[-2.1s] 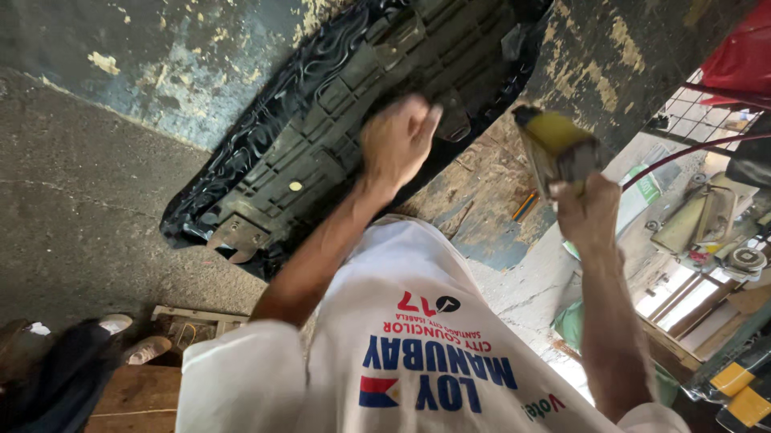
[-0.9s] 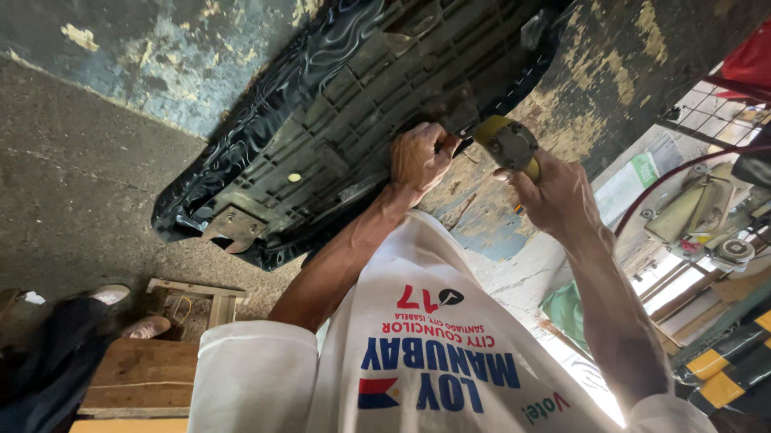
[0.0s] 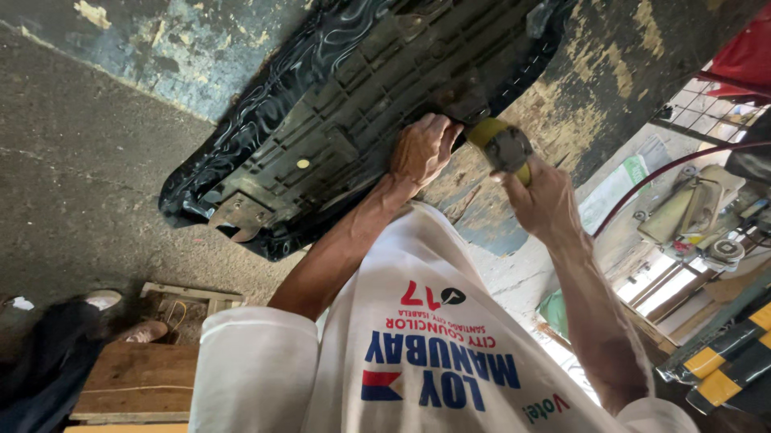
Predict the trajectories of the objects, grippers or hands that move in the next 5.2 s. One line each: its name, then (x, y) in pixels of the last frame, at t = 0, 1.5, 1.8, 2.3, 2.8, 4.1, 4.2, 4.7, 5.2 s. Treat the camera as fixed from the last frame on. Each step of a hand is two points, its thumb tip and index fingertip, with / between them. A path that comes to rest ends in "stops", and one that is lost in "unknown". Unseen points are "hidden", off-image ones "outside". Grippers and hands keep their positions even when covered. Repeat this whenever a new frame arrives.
black motorcycle seat with swirl-patterned cover: (367, 108) (379, 102) (380, 102) (381, 101) (381, 100) (380, 90) (387, 88) (302, 60) (207, 21)
yellow pneumatic staple gun: (502, 148) (497, 180) (493, 188) (471, 167) (475, 149) (456, 188) stops
left hand: (459, 128)/(448, 130) (442, 142)/(431, 141) (436, 148)/(429, 146) (434, 148)/(435, 142) (437, 146)/(437, 141) (404, 180)/(406, 170) (406, 180)/(405, 173) (297, 51)/outside outside
right hand: (510, 168)/(504, 178) (505, 205)/(504, 209) (495, 214)/(498, 217) (473, 188)/(469, 195) (474, 167)/(475, 178) (436, 198)/(475, 169) (426, 187)/(460, 148) (321, 28)/outside outside

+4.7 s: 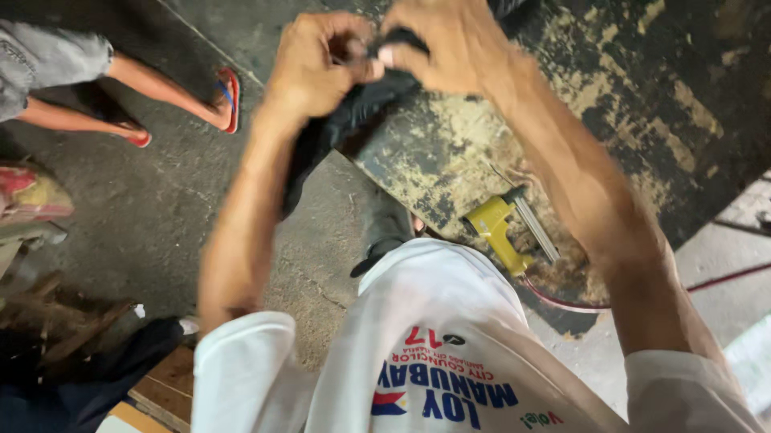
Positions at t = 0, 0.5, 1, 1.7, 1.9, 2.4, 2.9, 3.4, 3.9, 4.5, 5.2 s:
black motorcycle seat with swirl-patterned cover: (379, 78) (339, 64) (392, 61) (360, 63) (384, 34) (378, 32) (387, 52) (441, 101) (440, 127) (435, 145) (451, 153)
yellow pneumatic staple gun: (504, 231) (504, 231) (504, 231) (504, 231) (504, 231) (504, 231) (504, 231) (504, 231) (504, 231) (538, 225) (515, 195)
left hand: (377, 69)/(369, 44) (327, 22)/(331, 38) (380, 72)/(389, 74) (272, 23)/(272, 14) (308, 106)/(246, 85) (355, 59)/(293, 35) (366, 89)/(320, 39) (448, 189)/(455, 167) (447, 195)/(465, 172) (460, 208)/(473, 184) (466, 217)/(476, 195)
right hand: (392, 60)/(398, 34) (358, 27)/(361, 11) (364, 99)/(375, 68) (321, 69)/(355, 44) (291, 16)/(331, 17) outside (328, 49)/(361, 24) (453, 181)/(466, 166) (471, 202)/(484, 181) (536, 255)/(550, 249) (524, 207)/(525, 233)

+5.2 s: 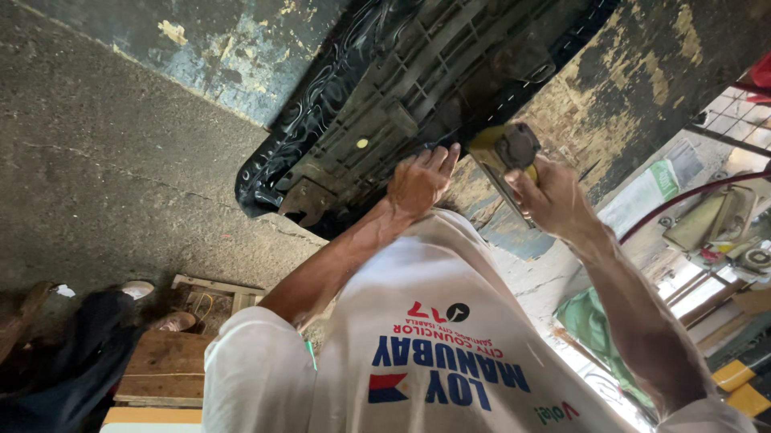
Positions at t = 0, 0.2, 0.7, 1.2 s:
yellow pneumatic staple gun: (506, 153) (499, 144) (498, 149) (490, 143)
left hand: (444, 171)/(455, 145) (445, 172)/(455, 148) (454, 165)/(453, 160) (449, 170)/(451, 166)
right hand: (517, 169)/(513, 192) (505, 169)/(512, 190) (503, 170)/(513, 193) (497, 164)/(501, 186)

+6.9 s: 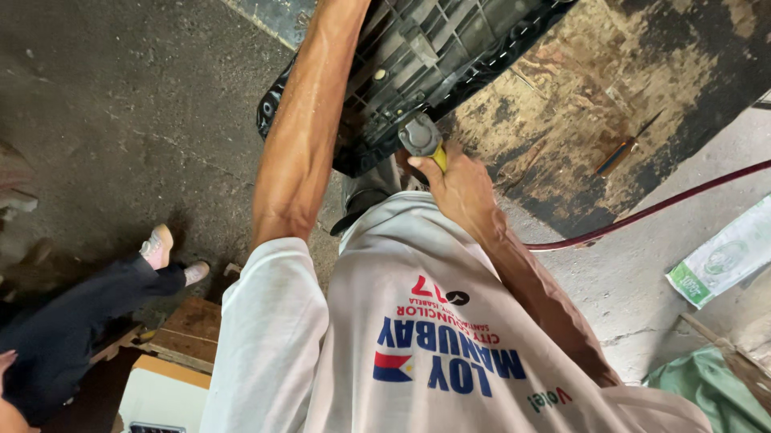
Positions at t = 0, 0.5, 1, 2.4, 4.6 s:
yellow pneumatic staple gun: (423, 140) (462, 173) (519, 132) (554, 124) (510, 119)
right hand: (413, 159)/(444, 154) (478, 194)/(473, 176) (511, 160)/(545, 131) outside outside

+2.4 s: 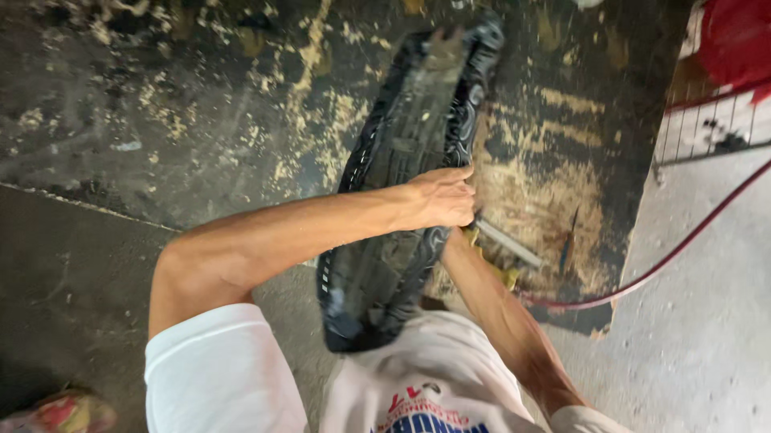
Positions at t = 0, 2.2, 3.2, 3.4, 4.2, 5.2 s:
black motorcycle seat with swirl-patterned cover: (410, 180) (346, 142) (336, 159) (325, 178) (374, 199) (394, 214)
yellow pneumatic staple gun: (492, 253) (460, 259) (460, 259) (460, 259) (460, 259) (446, 250)
left hand: (450, 208)/(463, 205) (332, 168)/(286, 153) (321, 170)/(276, 118) (312, 215)/(281, 173) (395, 267)/(391, 252) (421, 278)/(410, 257)
right hand: (461, 166)/(412, 163) (256, 106)/(274, 98) (281, 126)/(295, 108) (278, 171)/(296, 152) (401, 256)/(394, 246) (452, 265)/(479, 271)

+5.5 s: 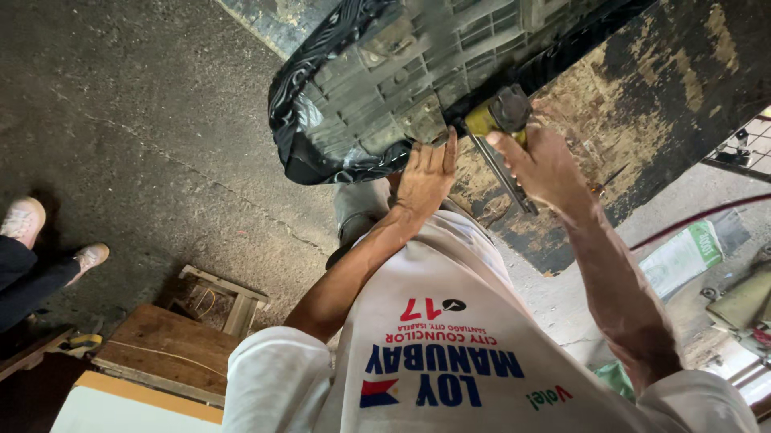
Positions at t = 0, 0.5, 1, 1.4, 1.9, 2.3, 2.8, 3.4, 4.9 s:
black motorcycle seat with swirl-patterned cover: (458, 54) (459, 56) (464, 48) (462, 43) (451, 57) (454, 68) (466, 90) (477, 94) (472, 88)
yellow pneumatic staple gun: (500, 120) (506, 125) (497, 119) (549, 166) (533, 161) (507, 147) (526, 163) (538, 148) (599, 130)
left hand: (445, 163)/(448, 128) (433, 169)/(435, 158) (433, 167)/(438, 158) (451, 171)/(457, 147) (485, 111)/(464, 106) (486, 121)/(468, 121) (491, 138)/(479, 142) (500, 144)/(484, 150) (501, 138)/(483, 142)
right hand: (497, 138)/(509, 163) (507, 141)/(514, 174) (492, 136)/(500, 166) (546, 191)/(551, 214) (522, 193)/(533, 219) (496, 171)/(505, 176) (514, 183)/(513, 192) (515, 171)/(549, 191) (590, 156)/(602, 178)

